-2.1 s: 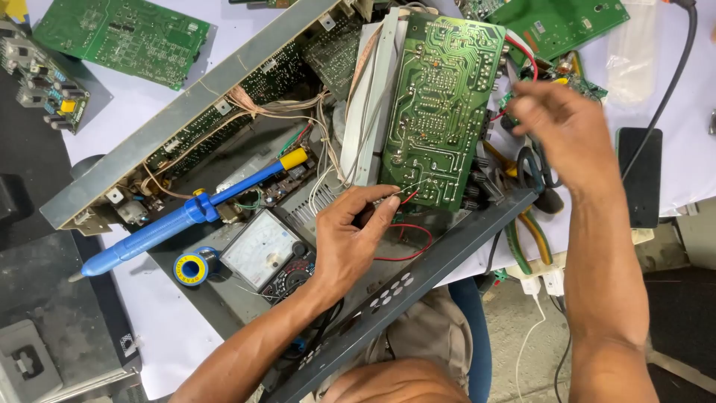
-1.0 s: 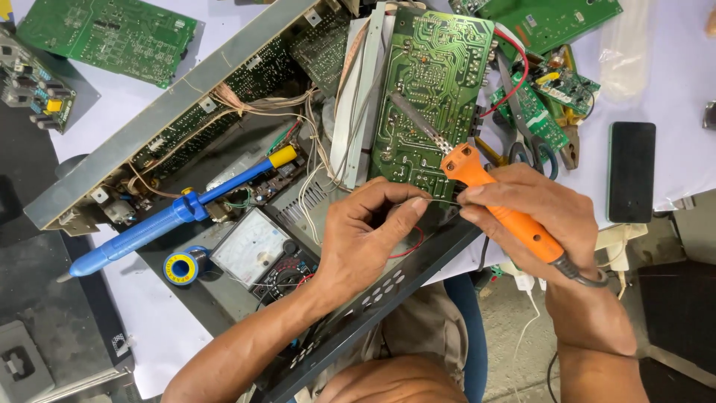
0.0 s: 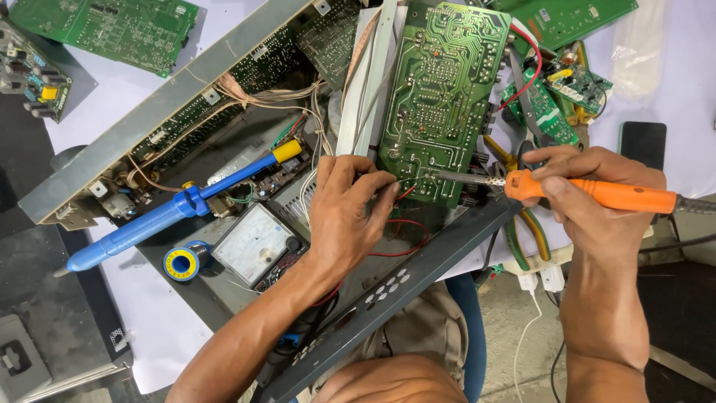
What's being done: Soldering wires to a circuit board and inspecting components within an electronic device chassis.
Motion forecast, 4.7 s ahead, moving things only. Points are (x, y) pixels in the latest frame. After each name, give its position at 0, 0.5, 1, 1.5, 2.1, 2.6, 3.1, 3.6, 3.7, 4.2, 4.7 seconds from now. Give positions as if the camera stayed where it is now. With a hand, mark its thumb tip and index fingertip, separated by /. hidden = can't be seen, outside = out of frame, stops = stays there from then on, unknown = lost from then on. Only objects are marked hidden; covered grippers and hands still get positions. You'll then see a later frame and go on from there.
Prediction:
orange soldering iron: (559, 189) (549, 186) (548, 186) (548, 186) (547, 187) stops
right hand: (547, 180)/(549, 171) (535, 175)/(537, 172) (535, 174)/(535, 175) (536, 175)/(533, 169) (533, 177)/(532, 171) (534, 179)/(530, 172) (531, 185)/(530, 175) stops

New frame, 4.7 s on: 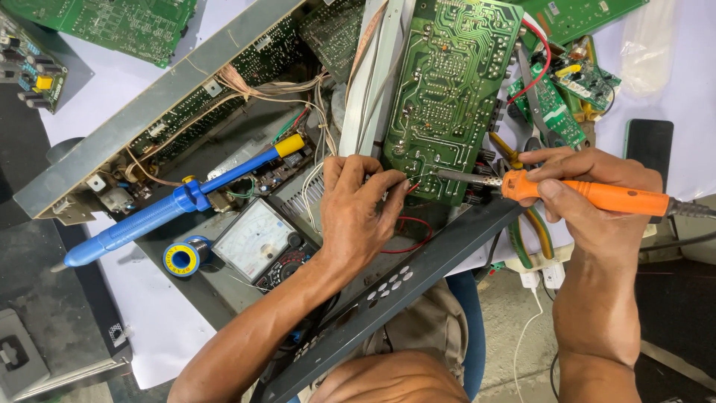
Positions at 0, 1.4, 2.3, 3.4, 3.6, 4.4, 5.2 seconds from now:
orange soldering iron: (555, 189) (566, 186) (554, 199) (578, 188) (567, 187) (557, 214) (570, 91)
short piece of solder wire: (421, 176) (418, 183) (424, 181) (423, 183) (425, 186) (412, 199) (413, 216)
left hand: (408, 180)/(400, 175) (408, 185)/(403, 182) (414, 183)/(407, 176) (413, 183)/(409, 180) (412, 193)/(410, 184) (402, 204)/(397, 199) (400, 214)/(392, 209)
right hand: (543, 182)/(541, 169) (556, 203)/(568, 172) (538, 198)/(540, 176) (575, 189)/(571, 170) (554, 207)/(570, 161) (538, 213)/(538, 199) (521, 150)/(561, 85)

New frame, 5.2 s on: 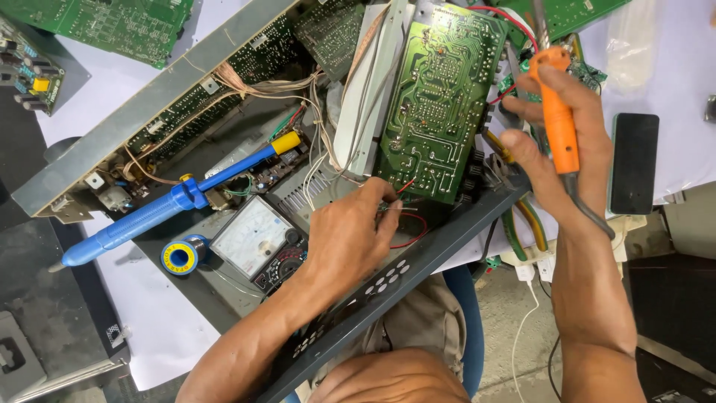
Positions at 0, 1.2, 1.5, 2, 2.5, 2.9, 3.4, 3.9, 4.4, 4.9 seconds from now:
orange soldering iron: (553, 81) (539, 48) (541, 50) (537, 52) (536, 53) (538, 58) (539, 53) (479, 171) (480, 170) (548, 190)
short piece of solder wire: (407, 209) hidden hidden hidden hidden hidden hidden (451, 200) (437, 199) (405, 198)
left hand: (394, 207)/(386, 202) (417, 204)/(407, 218) (417, 201)/(404, 221) (418, 200)/(399, 227) (418, 201)/(399, 226) (418, 193)/(393, 227) (406, 238)/(423, 246) (436, 208)/(448, 223) (413, 207)/(413, 212) (392, 209)/(388, 213)
right hand: (508, 139)/(544, 76) (483, 80)/(535, 17) (482, 84)/(542, 18) (481, 86)/(539, 25) (480, 87)/(537, 26) (484, 89)/(540, 29) (489, 92)/(539, 29) (457, 215)/(464, 177) (459, 200)/(465, 171) (535, 175)/(519, 190)

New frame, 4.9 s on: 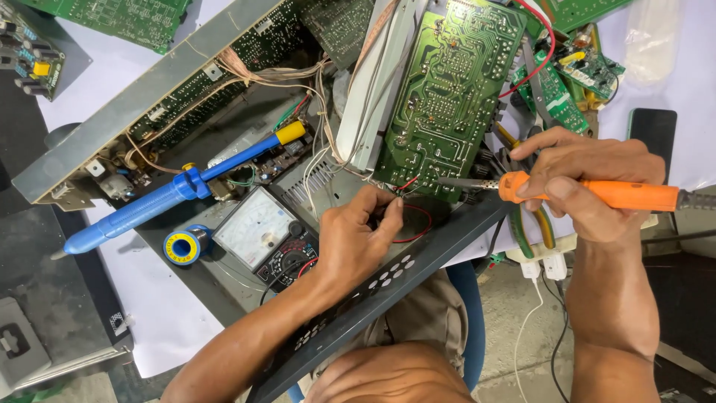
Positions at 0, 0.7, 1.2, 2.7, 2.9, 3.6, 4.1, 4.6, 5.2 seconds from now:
orange soldering iron: (559, 190) (546, 190) (546, 190) (551, 54) (542, 36) (537, 39) (606, 93) (552, 184) (547, 185)
short piece of solder wire: (409, 194) (409, 193) (410, 193) (425, 224) (425, 221) (430, 216) stops
left hand: (396, 205)/(392, 209) (395, 204)/(391, 209) (396, 204)/(392, 207) (415, 207)/(411, 191) (420, 200)/(425, 193) (424, 197)/(421, 212) (425, 195)/(419, 209) (427, 197)/(410, 214) (427, 198)/(418, 212)
right hand: (546, 175)/(528, 189) (534, 182)/(516, 190) (533, 182)/(516, 190) (505, 109)/(537, 43) (495, 96)/(532, 23) (486, 100)/(529, 26) (613, 109)/(599, 84) (547, 177)/(532, 185) (540, 177)/(522, 181)

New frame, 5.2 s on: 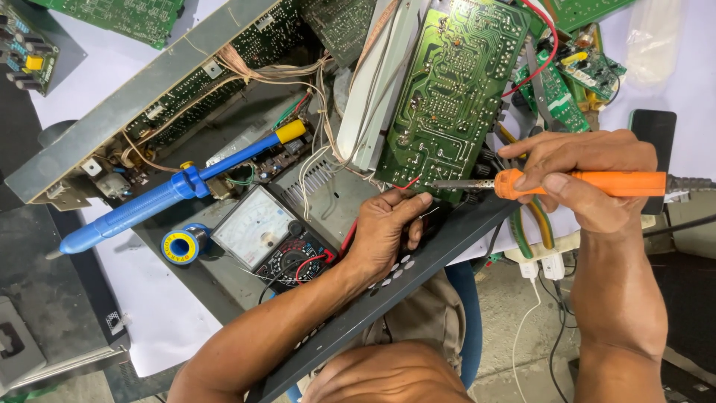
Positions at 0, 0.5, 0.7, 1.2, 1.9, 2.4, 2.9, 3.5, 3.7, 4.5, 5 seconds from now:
orange soldering iron: (550, 185) (548, 187) (549, 187) (565, 178) (561, 175) (558, 178) (557, 179) (584, 168) (507, 194) (580, 184) (569, 184)
short piece of solder wire: (430, 209) (428, 213) (429, 213) (427, 214) (426, 214) (425, 214) (426, 214) hidden hidden (425, 185) (432, 177)
left hand: (428, 197)/(418, 211) (429, 196)/(415, 214) (428, 197)/(416, 213) (429, 196)/(415, 212) (429, 196)/(411, 213) (429, 196)/(405, 217) (429, 196)/(416, 211) (398, 234)/(413, 240) (417, 207)/(426, 217) (416, 199)/(413, 195) (419, 192)/(415, 189)
right hand: (543, 177)/(525, 180) (541, 177)/(523, 182) (543, 182)/(523, 187) (568, 170)/(545, 165) (562, 167)/(543, 172) (558, 169)/(540, 171) (557, 168)/(541, 172) (576, 202)/(573, 170) (487, 237)/(499, 193) (591, 173)/(564, 171) (575, 168)/(551, 169)

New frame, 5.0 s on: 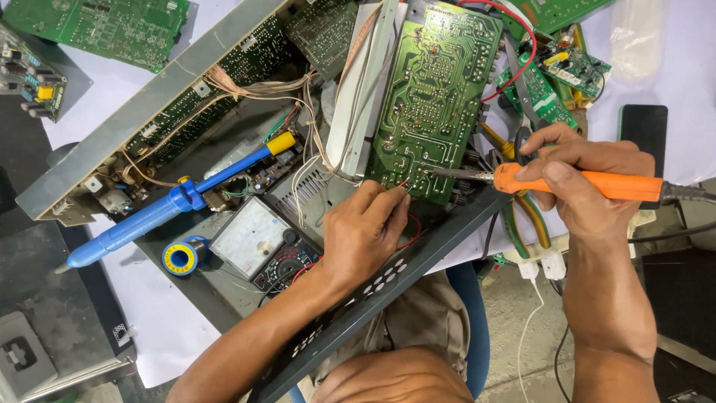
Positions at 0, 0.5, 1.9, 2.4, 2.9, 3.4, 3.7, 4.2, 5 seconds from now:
orange soldering iron: (548, 181) (543, 83) (522, 39) (521, 42) (554, 178) (564, 167) (567, 194) (545, 186) (539, 189)
short piece of solder wire: (416, 181) (401, 200) (401, 198) (400, 200) (402, 201) (405, 204) (414, 181) (418, 174) (419, 174)
left hand: (405, 196)/(401, 193) (411, 209)/(410, 208) (410, 202)/(391, 233) (411, 203)/(391, 234) (417, 204)/(412, 220) (386, 208)/(385, 215) (410, 192)/(399, 192) (412, 180)/(400, 180) (413, 177)/(404, 180)
right hand: (551, 166)/(531, 168) (522, 130)/(541, 74) (481, 81)/(516, 23) (485, 87)/(515, 28) (561, 169)/(543, 172) (541, 179)/(560, 154) (553, 184)/(551, 189) (527, 176)/(529, 179) (522, 178)/(524, 179)

